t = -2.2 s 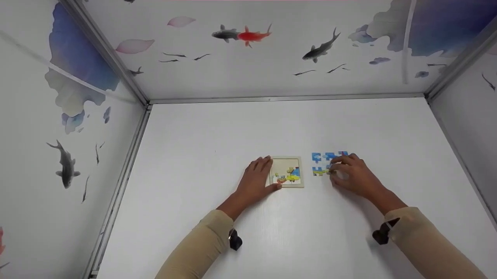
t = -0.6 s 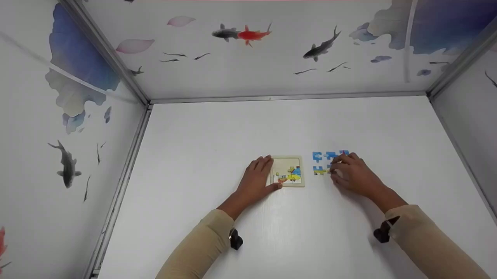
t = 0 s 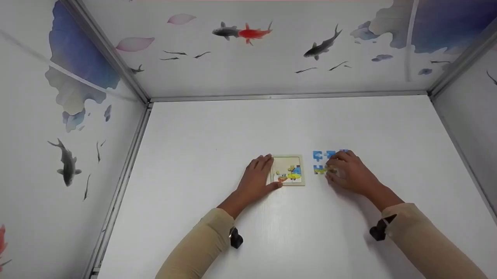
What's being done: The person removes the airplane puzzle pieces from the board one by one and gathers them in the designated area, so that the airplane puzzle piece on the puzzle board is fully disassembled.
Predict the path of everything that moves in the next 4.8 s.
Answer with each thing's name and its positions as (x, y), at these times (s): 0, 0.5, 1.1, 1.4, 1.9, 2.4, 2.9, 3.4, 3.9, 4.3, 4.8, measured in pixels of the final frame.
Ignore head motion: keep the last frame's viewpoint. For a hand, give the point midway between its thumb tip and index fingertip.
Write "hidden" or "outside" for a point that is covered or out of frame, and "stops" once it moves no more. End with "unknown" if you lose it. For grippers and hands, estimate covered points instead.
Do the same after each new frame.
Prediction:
blue and yellow edge puzzle piece: (296, 169) (296, 169) (296, 169) (296, 169) (296, 169) (296, 169) (296, 169) (297, 169) (314, 167) (335, 166) (348, 169)
right hand: (329, 171) (311, 171) (297, 172) (295, 172) (295, 174) (295, 173) (296, 174) (297, 173) (315, 171) (334, 170) (348, 170)

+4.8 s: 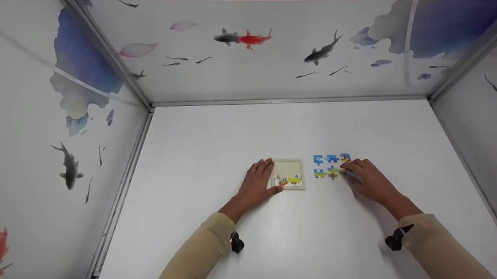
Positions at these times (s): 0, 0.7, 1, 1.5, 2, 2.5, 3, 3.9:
right hand: (348, 174) (350, 177) (350, 177) (347, 178) (338, 173) (310, 175) (292, 180) (282, 182)

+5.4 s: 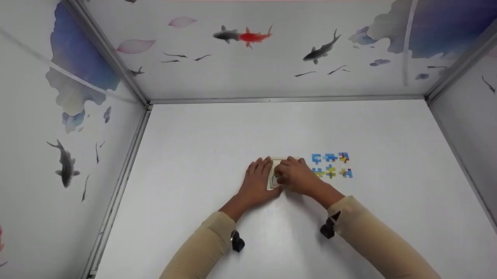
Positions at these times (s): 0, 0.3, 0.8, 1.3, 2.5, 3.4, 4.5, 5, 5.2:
white corner puzzle piece with red mark: (277, 181) (279, 180) (292, 181) (314, 187) (320, 190) (320, 189) hidden hidden hidden
right hand: (280, 179) (282, 179) (295, 180) (318, 187) (324, 192) (322, 194) (294, 181) stops

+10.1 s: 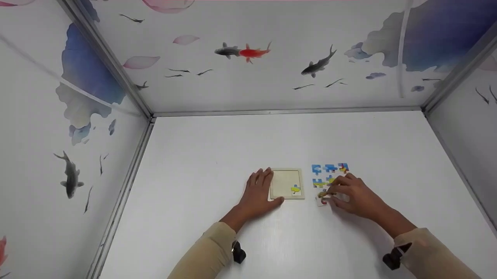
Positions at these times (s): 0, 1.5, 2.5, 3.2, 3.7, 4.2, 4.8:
right hand: (331, 198) (338, 203) (339, 203) (325, 199) (303, 192) (296, 190) (297, 191)

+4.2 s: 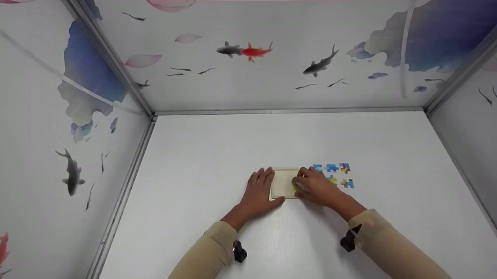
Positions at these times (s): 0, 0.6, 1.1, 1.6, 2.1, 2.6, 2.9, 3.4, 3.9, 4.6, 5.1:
yellow and white corner puzzle piece: (297, 190) (297, 190) (297, 189) (296, 189) (296, 189) (296, 190) (297, 190) (299, 190) (322, 191) (352, 196) (352, 197)
right hand: (297, 190) (298, 190) (298, 191) (298, 191) (298, 191) (296, 193) (297, 194) (298, 193) (321, 194) (352, 201) (352, 203)

